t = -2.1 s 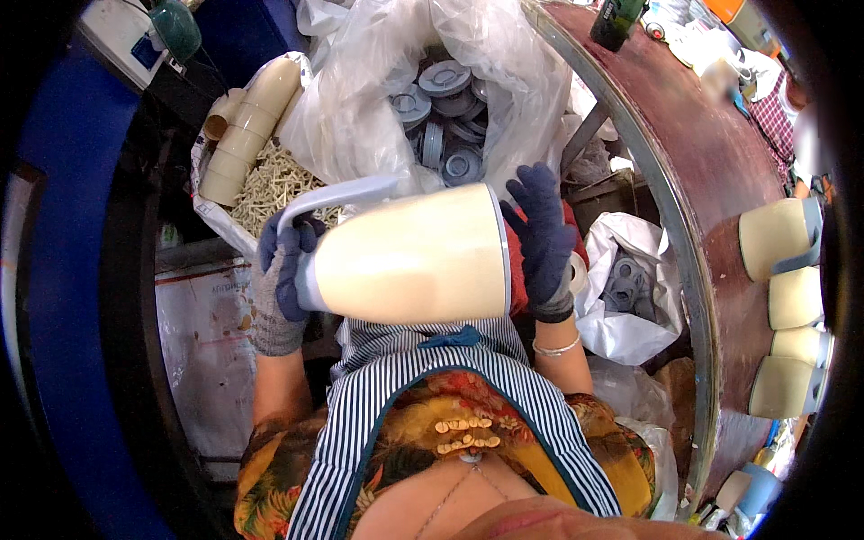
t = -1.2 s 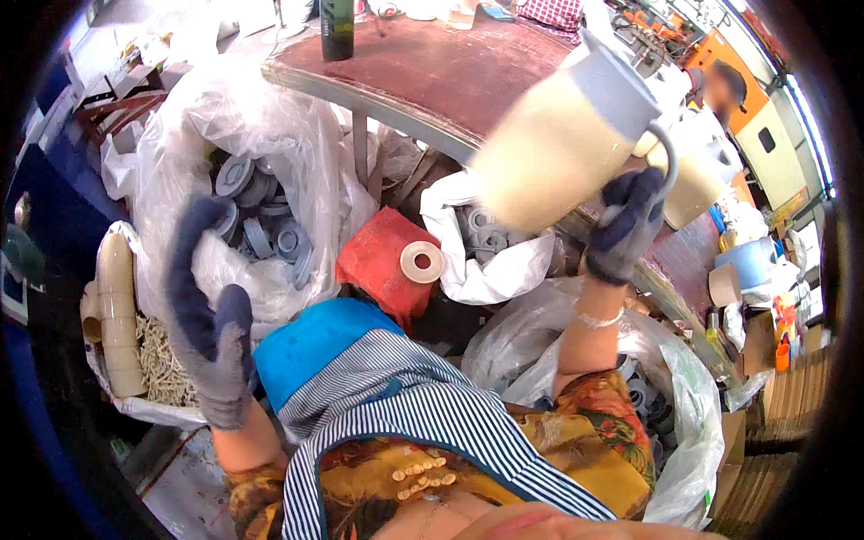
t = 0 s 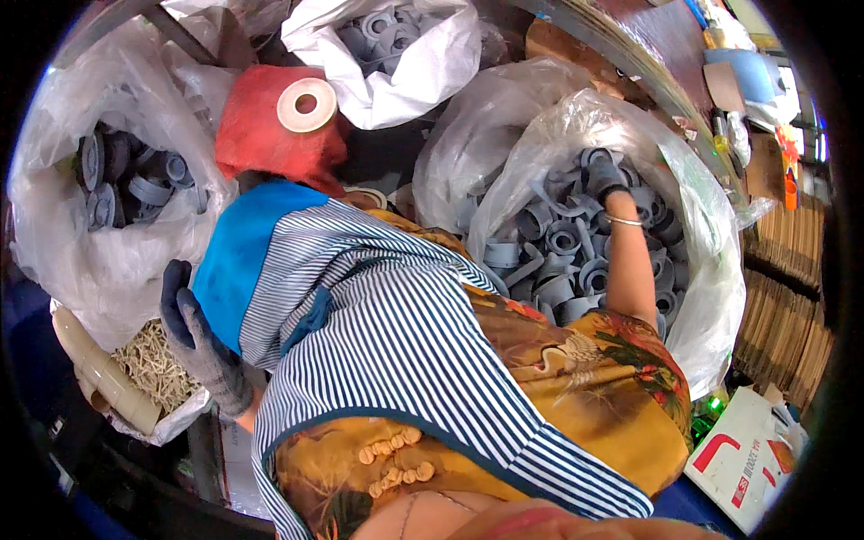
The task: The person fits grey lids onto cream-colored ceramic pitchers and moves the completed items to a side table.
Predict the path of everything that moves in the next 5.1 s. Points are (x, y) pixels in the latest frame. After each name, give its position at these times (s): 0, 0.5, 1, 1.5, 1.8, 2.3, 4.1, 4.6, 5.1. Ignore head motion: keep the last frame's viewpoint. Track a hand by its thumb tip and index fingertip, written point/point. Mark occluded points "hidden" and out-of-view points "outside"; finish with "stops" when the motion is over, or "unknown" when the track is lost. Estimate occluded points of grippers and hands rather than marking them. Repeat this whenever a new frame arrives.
grey pitcher top with spout and handle: hidden (202, 173) (204, 151) (263, 109) (269, 95) (275, 89) hidden (307, 79) (276, 106)
cream pitcher body: hidden hidden hidden hidden hidden hidden (253, 504) (253, 504) (263, 519)
left hand: (183, 299)/(174, 274) (349, 225)/(359, 190) (294, 196)/(265, 170) (172, 297)/(166, 297) (168, 299)/(162, 299) (173, 253)/(165, 257) (299, 441)/(309, 439) (274, 499)/(272, 490) outside/(270, 539)
right hand: (577, 172)/(577, 162) (265, 196)/(220, 191) (262, 137)/(236, 96) (291, 117)/(279, 79) (292, 96)/(279, 68) (296, 91)/(285, 62) (352, 74)/(361, 53) (331, 89)/(329, 59) (283, 76)/(279, 48)

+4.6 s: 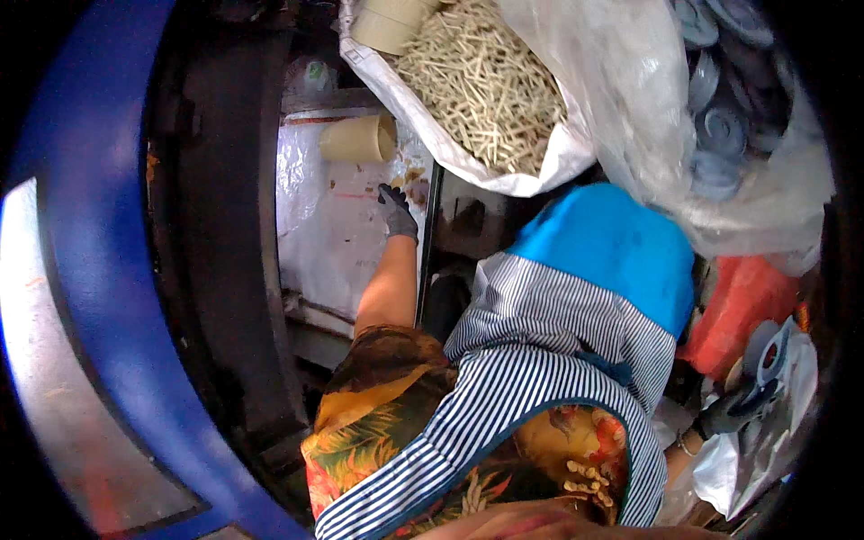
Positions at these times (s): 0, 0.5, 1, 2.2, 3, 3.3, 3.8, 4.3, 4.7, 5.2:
grey pitcher top with spout and handle: (767, 355) (760, 329) (789, 276) (789, 276) (789, 276) (789, 276) (774, 209) (667, 161) (668, 167) (674, 182)
cream pitcher body: (359, 139) (351, 155) (610, 219) (611, 263) (640, 243) (620, 258) (632, 273) (637, 280) stops
cream plastic sprue stick: hidden hidden (615, 209) (581, 169) hidden hidden hidden hidden hidden hidden
left hand: (379, 183)/(386, 181) (325, 187)/(334, 170) (537, 218)/(526, 167) (559, 117)/(536, 153) (523, 52)/(532, 46) (647, 156)/(672, 162) (640, 191)/(657, 185) (628, 217)/(648, 187) (640, 186)/(650, 180) (671, 211)/(686, 194)
right hand: (752, 379)/(773, 380) (778, 347)/(797, 342) (629, 294)/(661, 172) (620, 308)/(635, 207) (657, 310)/(679, 182) (693, 282)/(710, 211) (791, 265)/(786, 250) (715, 202)/(708, 191) (712, 203)/(708, 192) (709, 219)/(712, 198)

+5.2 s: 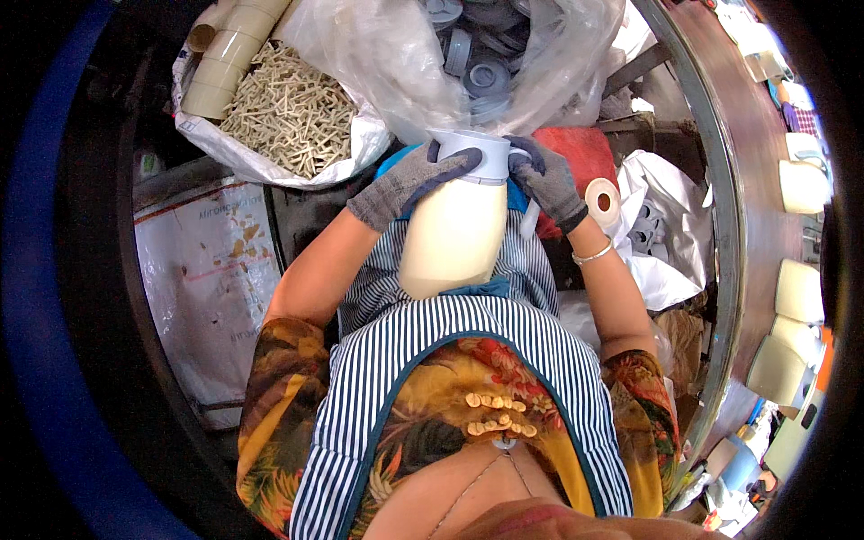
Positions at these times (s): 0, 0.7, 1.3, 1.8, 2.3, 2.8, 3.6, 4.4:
grey pitcher top with spout and handle: (474, 157) (470, 167) (616, 149) (613, 167) (651, 162) (279, 171) (320, 200) (412, 246)
cream pitcher body: (454, 238) (457, 245) (574, 191) (572, 201) (572, 155) (368, 46) (417, 148) (491, 236)
cream ring-shaped roll: (602, 201) (602, 201) (656, 241) (747, 154) (646, 229) (598, 197) stops
left hand: (471, 170)/(480, 149) (471, 175)/(465, 153) (614, 187)/(620, 116) (603, 198)/(616, 132) (678, 196)/(670, 122) (244, 164)/(242, 151) (294, 161)/(325, 157) (428, 285)/(457, 227)
right hand: (510, 161)/(507, 141) (521, 181)/(528, 150) (657, 234)/(673, 223) (737, 147)/(743, 128) (657, 214)/(668, 208) (525, 134)/(533, 111) (506, 111)/(502, 75) (535, 170)/(520, 155)

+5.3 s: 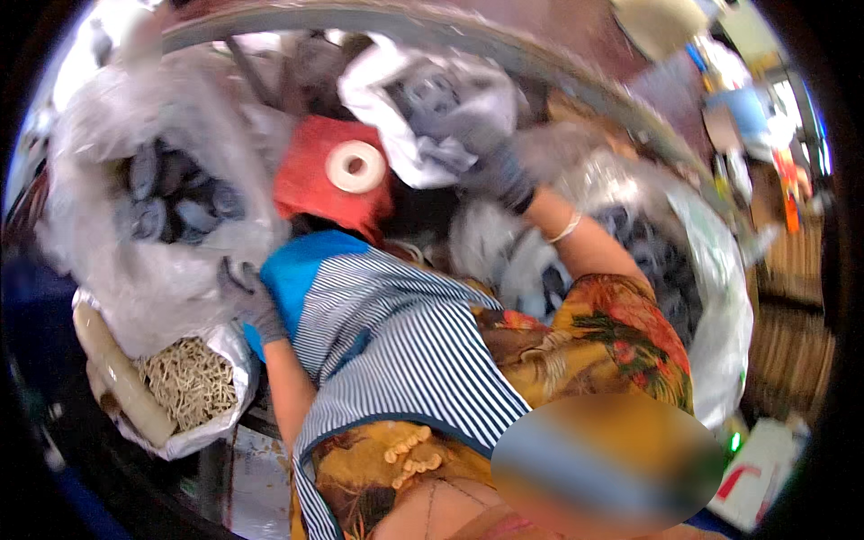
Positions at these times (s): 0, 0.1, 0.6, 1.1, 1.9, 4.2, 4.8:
grey pitcher top with spout and handle: hidden hidden hidden (394, 177) (335, 133) (332, 154) (332, 154)
cream pitcher body: hidden hidden hidden hidden hidden (270, 453) (250, 385)
left hand: (247, 261)/(225, 254) (247, 258)/(225, 253) (244, 258)/(227, 252) (351, 214)/(343, 183) (217, 264)/(203, 256) (266, 440)/(260, 475) (295, 411)/(234, 424)
right hand: (449, 146)/(443, 113) (457, 234)/(453, 206) (607, 240)/(621, 234) (429, 171)/(399, 140) (343, 112)/(349, 90) (353, 134)/(356, 102) (316, 374)/(214, 331)

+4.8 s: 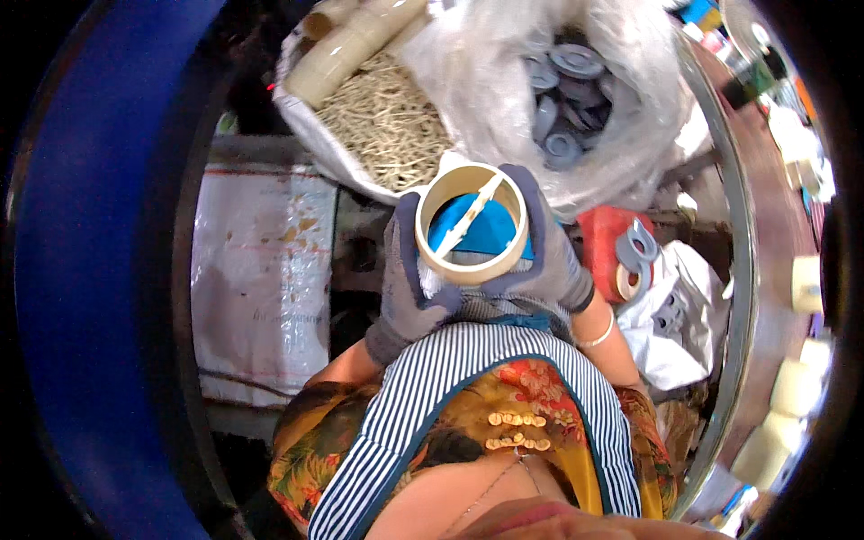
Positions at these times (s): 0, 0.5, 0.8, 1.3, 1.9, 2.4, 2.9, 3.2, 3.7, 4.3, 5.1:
cream ring-shaped roll: (630, 279) (630, 279) (630, 279) (630, 279) (630, 279) (630, 279) (630, 279) (630, 279) (630, 279) (634, 277) (719, 266)
grey pitcher top with spout and handle: (637, 247) (637, 247) (637, 247) (637, 247) (635, 247) (606, 200) (551, 203) (553, 208) (550, 220) (541, 191) (665, 246)
cream pitcher body: (471, 224) (512, 260) (528, 264) (512, 251) (559, 290) (518, 278) (519, 279) (520, 280) (516, 289) (526, 268) (625, 271)
cream plastic sprue stick: (468, 216) (504, 233) hidden hidden hidden hidden hidden hidden hidden hidden hidden
left hand: (457, 284)/(408, 203) (481, 301)/(520, 270) (513, 302)/(522, 279) (414, 115)/(405, 104) (550, 288)/(581, 256) (533, 218)/(543, 215) (517, 184)/(548, 204) (520, 182)/(554, 209) (531, 237)/(543, 214) (543, 189)/(544, 179) (647, 273)/(672, 219)
right hand: (497, 298)/(521, 177) (525, 298)/(538, 208) (515, 318)/(542, 229) (528, 299)/(538, 203) (630, 272)/(654, 268) (648, 235)/(631, 229) (603, 213)/(584, 222) (601, 220)/(589, 221) (588, 233)/(587, 229) (608, 278)/(632, 262) (729, 256)/(739, 241)

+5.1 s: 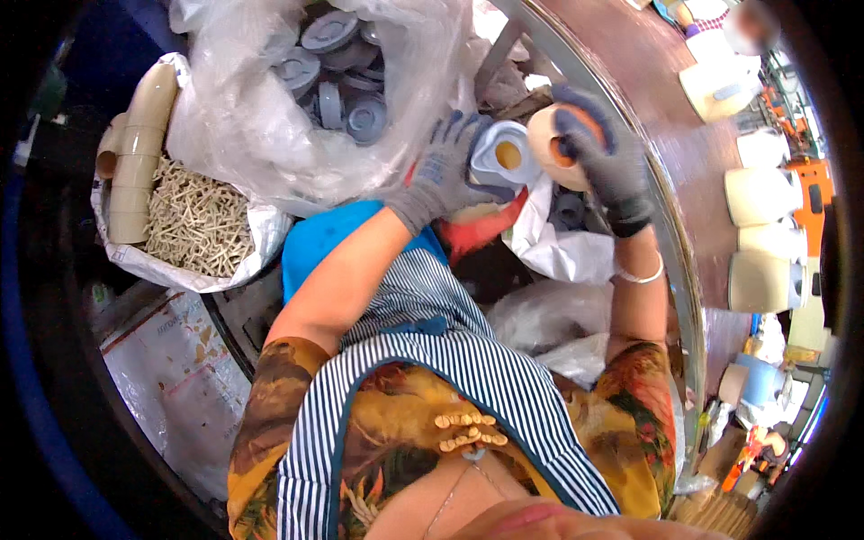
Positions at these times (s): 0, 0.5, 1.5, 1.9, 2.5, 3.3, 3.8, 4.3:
cream ring-shaped roll: (564, 146) (605, 198) (492, 202) stops
grey pitcher top with spout and handle: (505, 155) (511, 162) (211, 312) (201, 282) (229, 334) (213, 351) (217, 371) (241, 353)
cream pitcher body: (475, 209) (477, 199) (269, 258) (275, 225) (317, 266) (314, 277) (334, 273) (328, 301)
round grey base lid: hidden hidden hidden (333, 115) (400, 221) (413, 234) (441, 226) (414, 276)
left hand: (502, 194)/(494, 123) (546, 163)/(528, 87) (208, 309)/(203, 300) (210, 263)/(210, 252) (221, 268)/(233, 243) (203, 263)/(220, 238) (201, 283)/(199, 255) (243, 276)/(246, 254)
right hand: (577, 123)/(583, 96) (621, 178)/(623, 163) (323, 42)/(320, 26) (333, 112)/(326, 88) (399, 239)/(377, 185) (409, 262)/(389, 194) (415, 236)/(402, 193) (411, 294)/(391, 244)

